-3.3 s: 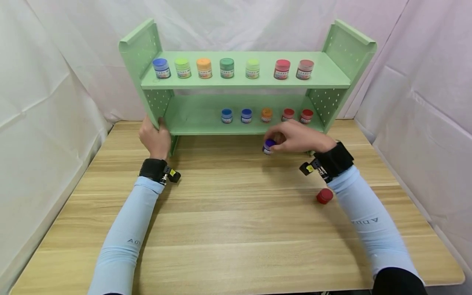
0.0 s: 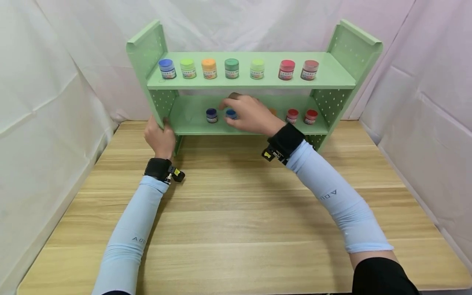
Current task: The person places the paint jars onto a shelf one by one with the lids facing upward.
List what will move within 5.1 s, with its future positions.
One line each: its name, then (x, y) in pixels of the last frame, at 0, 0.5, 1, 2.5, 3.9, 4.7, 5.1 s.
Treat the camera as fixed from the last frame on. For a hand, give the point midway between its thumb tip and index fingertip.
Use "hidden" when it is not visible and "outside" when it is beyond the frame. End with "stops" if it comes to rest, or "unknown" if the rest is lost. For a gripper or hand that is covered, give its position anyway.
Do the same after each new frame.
small red paint jar: (329, 197) (329, 197) (329, 197) (329, 197) (310, 178) (289, 164) (290, 164)
right hand: (222, 114) (255, 138) (282, 158) (319, 188) (312, 180) (288, 164) (288, 163)

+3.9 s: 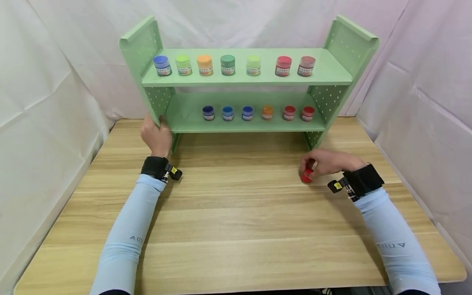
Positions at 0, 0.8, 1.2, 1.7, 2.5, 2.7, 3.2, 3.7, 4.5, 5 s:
small red paint jar: (308, 175) (286, 161) (287, 161) (284, 159) (284, 159) (284, 158) (278, 159) (240, 149) (190, 114) (184, 112)
right hand: (309, 177) (286, 161) (286, 160) (286, 159) (283, 160) (283, 160) (277, 160) (237, 149) (183, 115) (182, 114)

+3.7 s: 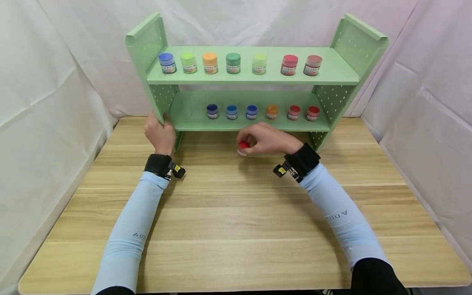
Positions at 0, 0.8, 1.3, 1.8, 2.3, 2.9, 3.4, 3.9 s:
small red paint jar: (243, 148) (194, 113) (188, 110) stops
right hand: (240, 149) (187, 113) (186, 112) (186, 111) (180, 106) (215, 140) (258, 160) (272, 160)

